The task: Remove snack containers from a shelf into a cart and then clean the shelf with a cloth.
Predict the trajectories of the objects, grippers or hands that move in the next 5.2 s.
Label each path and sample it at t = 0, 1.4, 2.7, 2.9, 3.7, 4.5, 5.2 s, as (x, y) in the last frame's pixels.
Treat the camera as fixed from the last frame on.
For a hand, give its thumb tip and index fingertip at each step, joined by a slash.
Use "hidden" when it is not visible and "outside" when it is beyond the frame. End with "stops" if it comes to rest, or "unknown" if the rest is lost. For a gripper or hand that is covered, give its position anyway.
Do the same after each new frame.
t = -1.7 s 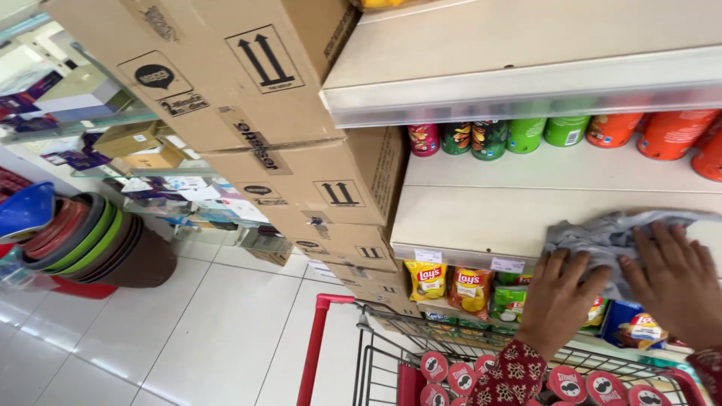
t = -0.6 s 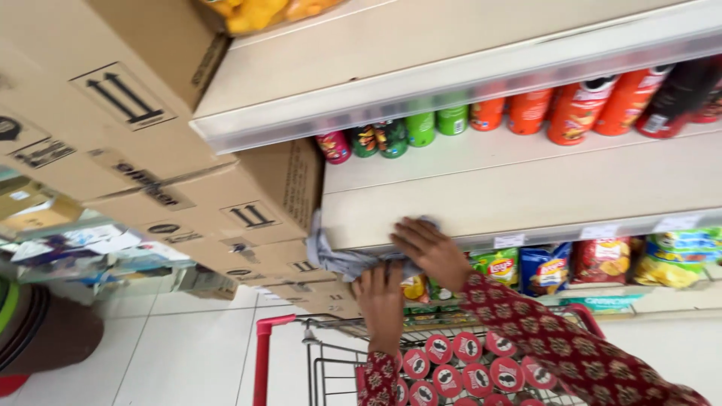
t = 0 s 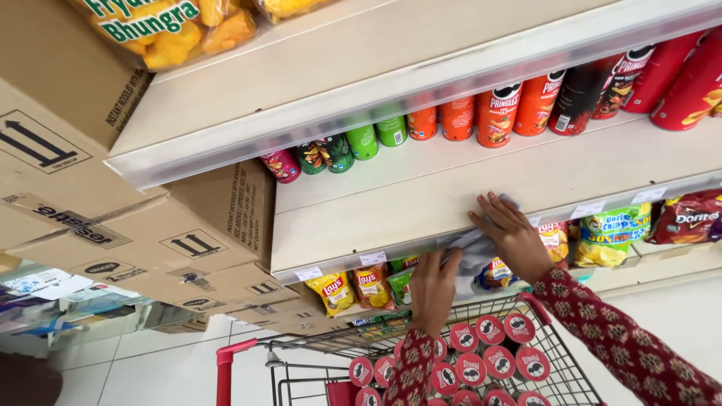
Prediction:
grey cloth: (474, 245) (339, 236) (494, 183) (525, 181) (688, 171) (563, 205) (317, 260)
left hand: (450, 266)/(456, 253) (366, 250)/(333, 243) (528, 237)/(520, 216) (553, 235)/(546, 213) (648, 204)/(648, 200) (522, 228)/(521, 228) (296, 292)/(293, 282)
right hand: (499, 237)/(472, 212) (312, 238)/(307, 203) (491, 204)/(494, 167) (520, 199)/(525, 164) (671, 203)/(704, 167) (547, 227)/(570, 202) (325, 290)/(315, 278)

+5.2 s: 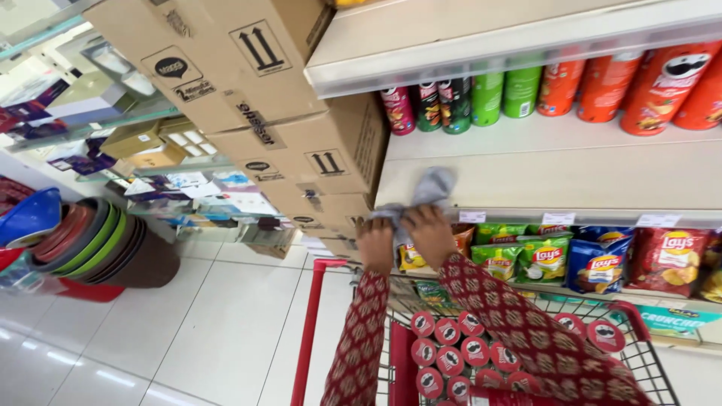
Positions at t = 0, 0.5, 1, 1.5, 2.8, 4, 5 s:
grey cloth: (412, 206) (449, 400) outside (458, 394) (490, 362) (488, 356) (523, 361)
magenta Pringles can: (502, 398) (502, 398) (502, 398) (532, 392) (520, 380) (519, 363) (526, 362)
left hand: (384, 230)/(383, 220) (427, 392)/(419, 375) outside (445, 394)/(443, 394) (493, 381)/(497, 364) (503, 394)/(503, 376) (526, 373)/(509, 337)
right hand: (413, 233)/(407, 220) (461, 405)/(463, 388) outside outside/(521, 380) outside/(520, 369) (507, 404)/(521, 355) (548, 368)/(528, 355)

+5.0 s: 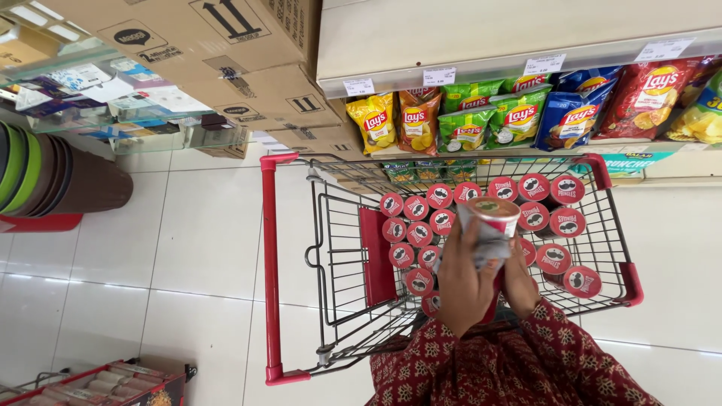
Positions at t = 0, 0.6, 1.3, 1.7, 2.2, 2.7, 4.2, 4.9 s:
grey cloth: (487, 244) (459, 268) (482, 302) (463, 296) hidden hidden (462, 297) (445, 311)
magenta Pringles can: (491, 242) (491, 234) (502, 223) (469, 225) (430, 169) outside hidden hidden
left hand: (489, 255)/(475, 221) (464, 257)/(458, 241) (454, 249)/(476, 254) (449, 257)/(462, 261) (462, 203)/(433, 164) (383, 31)/outside (432, 271)/(414, 252) (416, 324)/(409, 325)
right hand: (513, 240)/(495, 231) (501, 232)/(511, 204) (501, 237)/(515, 203) (464, 248)/(488, 201) (429, 197)/(451, 142) (382, 25)/outside (477, 250)/(476, 240) (475, 300)/(473, 290)

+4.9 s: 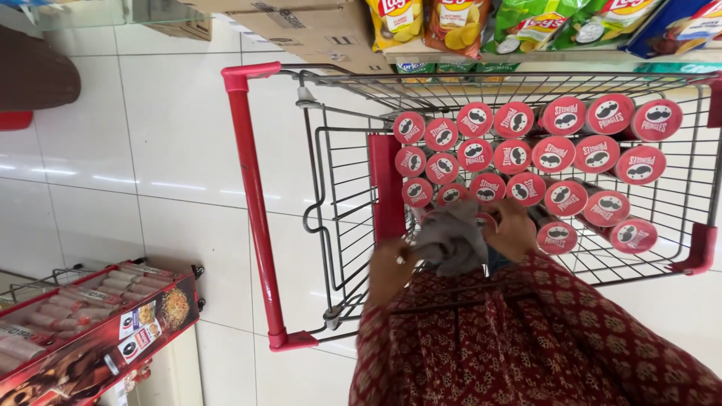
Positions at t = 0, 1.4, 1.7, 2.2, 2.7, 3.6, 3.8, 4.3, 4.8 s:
grey cloth: (450, 239) (468, 271) (525, 254) (500, 256) (547, 223) (487, 252) (414, 243) (515, 214) (490, 239)
magenta Pringles can: (489, 226) (528, 235) (558, 247) (548, 260) (541, 250) (556, 234) (577, 228) (579, 213) (580, 229)
left hand: (416, 252)/(409, 253) (451, 258)/(461, 253) (564, 320)/(577, 290) (539, 321)/(543, 281) (575, 318)/(585, 244) (446, 251)/(463, 230) (360, 220)/(357, 187) (528, 248)/(524, 219) (505, 207)/(507, 187)
right hand: (484, 224)/(483, 213) (529, 243)/(543, 182) (531, 283)/(553, 206) (524, 293)/(546, 218) (519, 282)/(532, 226) (537, 270)/(574, 191) (569, 253)/(615, 174) (587, 229)/(610, 167) (631, 243)/(614, 176)

